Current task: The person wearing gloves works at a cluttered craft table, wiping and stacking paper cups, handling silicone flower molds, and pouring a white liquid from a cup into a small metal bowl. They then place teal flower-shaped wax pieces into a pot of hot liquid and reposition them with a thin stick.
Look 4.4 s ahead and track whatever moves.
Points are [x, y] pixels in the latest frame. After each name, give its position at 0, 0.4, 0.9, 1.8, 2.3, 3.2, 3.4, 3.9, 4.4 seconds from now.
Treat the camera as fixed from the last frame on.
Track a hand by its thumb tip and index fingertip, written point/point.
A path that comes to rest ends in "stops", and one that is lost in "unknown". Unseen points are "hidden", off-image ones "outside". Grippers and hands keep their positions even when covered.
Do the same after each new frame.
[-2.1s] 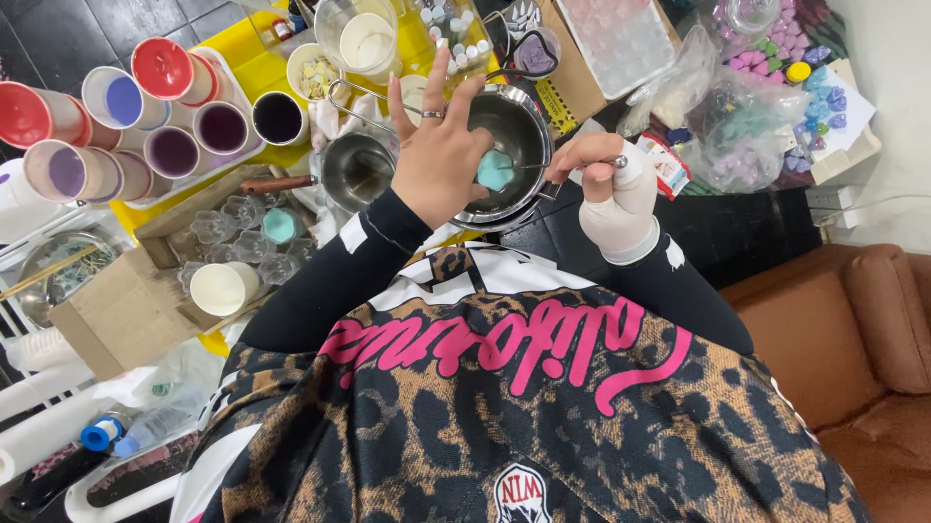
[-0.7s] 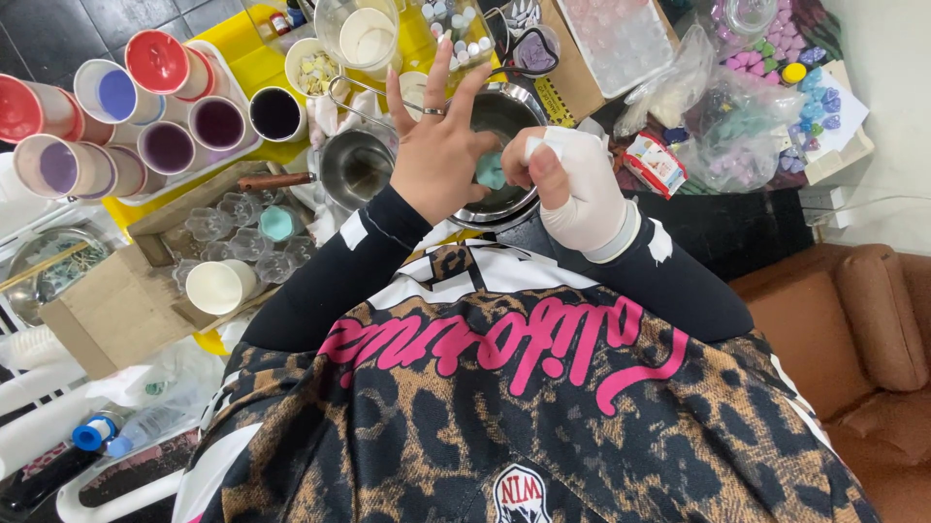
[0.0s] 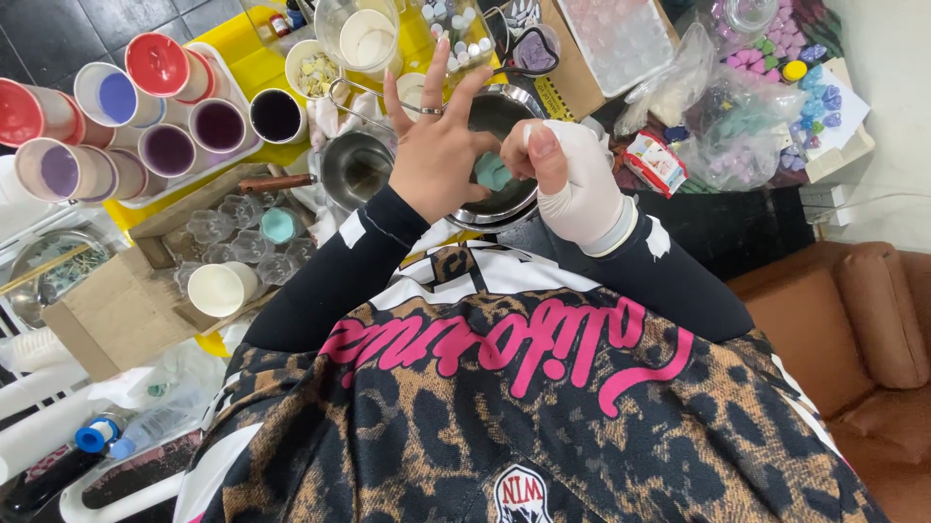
teal flower-shaped wax piece in a clear mold: [492, 171] hidden hidden hidden hidden [493, 173] [495, 173] [510, 168] [520, 159]
thin metal stick: [506, 164] hidden hidden hidden hidden [510, 148] [514, 145] [543, 136] [574, 116]
left hand: [480, 192]/[495, 158] [488, 185]/[507, 152] [491, 168]/[506, 150] [494, 161]/[504, 149] [483, 175]/[502, 151] [477, 194]/[492, 159] [477, 192]/[491, 160] [497, 190]/[503, 157] [514, 188]/[517, 141]
right hand: [537, 129]/[520, 174] [491, 162]/[496, 185] [473, 185]/[486, 197] [464, 194]/[476, 198] [472, 179]/[488, 190] [531, 80]/[533, 140] [544, 78]/[536, 143] [603, 69]/[579, 141] [671, 54]/[598, 115]

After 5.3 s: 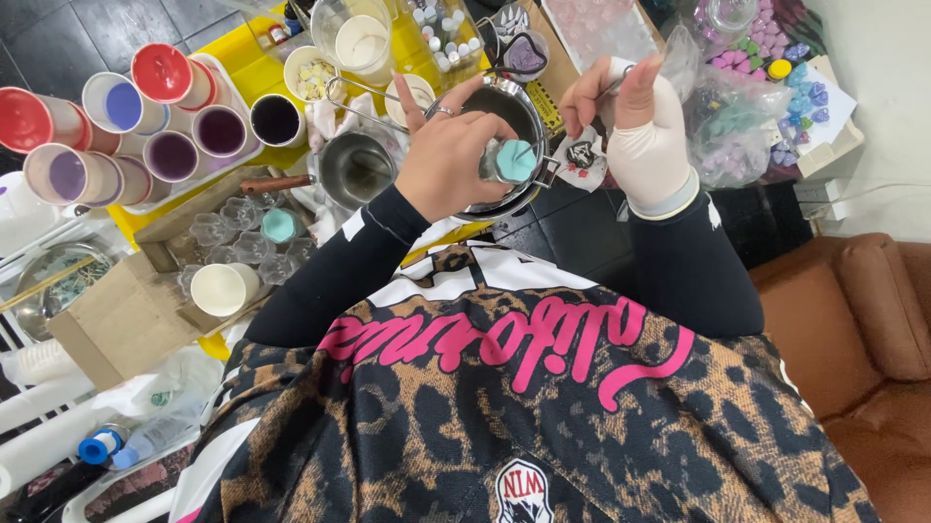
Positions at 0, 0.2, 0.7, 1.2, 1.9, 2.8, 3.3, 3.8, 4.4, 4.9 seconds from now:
teal flower-shaped wax piece in a clear mold: [514, 160] [518, 163] [435, 200] [400, 196] [406, 148] [407, 145] [411, 149] [426, 153] [428, 156] [405, 147]
thin metal stick: [567, 119] [576, 122] [500, 156] [422, 178] [434, 183] [438, 190] [443, 184] [443, 190] [448, 188] [452, 184]
left hand: [507, 188]/[509, 148] [512, 188]/[511, 151] [442, 223]/[428, 185] [406, 220]/[381, 191] [419, 236]/[413, 203] [416, 173]/[419, 145] [419, 172]/[422, 147] [426, 171]/[435, 148] [427, 171]/[437, 150] [420, 177]/[426, 141]
right hand: [660, 69]/[589, 124] [680, 81]/[605, 133] [588, 106]/[524, 159] [471, 149]/[447, 176] [440, 213]/[440, 213] [449, 220]/[446, 222] [461, 208]/[458, 216] [451, 220]/[449, 217] [459, 212]/[460, 216] [463, 218]/[462, 215]

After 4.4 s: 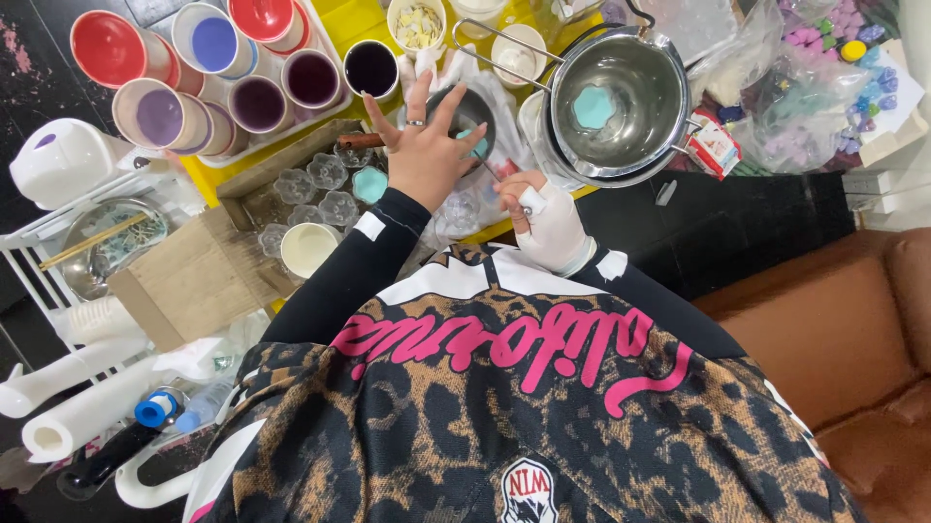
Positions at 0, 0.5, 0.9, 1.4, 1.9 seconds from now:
teal flower-shaped wax piece in a clear mold: [471, 141] [448, 131] [456, 145] [443, 138] [443, 138]
thin metal stick: [495, 174] [501, 170] [508, 164] [507, 170] [514, 180]
left hand: [468, 157]/[480, 135] [461, 162]/[469, 125] [467, 163]/[466, 130] [475, 209]/[458, 194] [464, 225]/[456, 196]
right hand: [504, 200]/[505, 203] [510, 207]/[509, 203] [519, 200]/[516, 200] [518, 211]/[517, 210] [531, 222]/[525, 222]

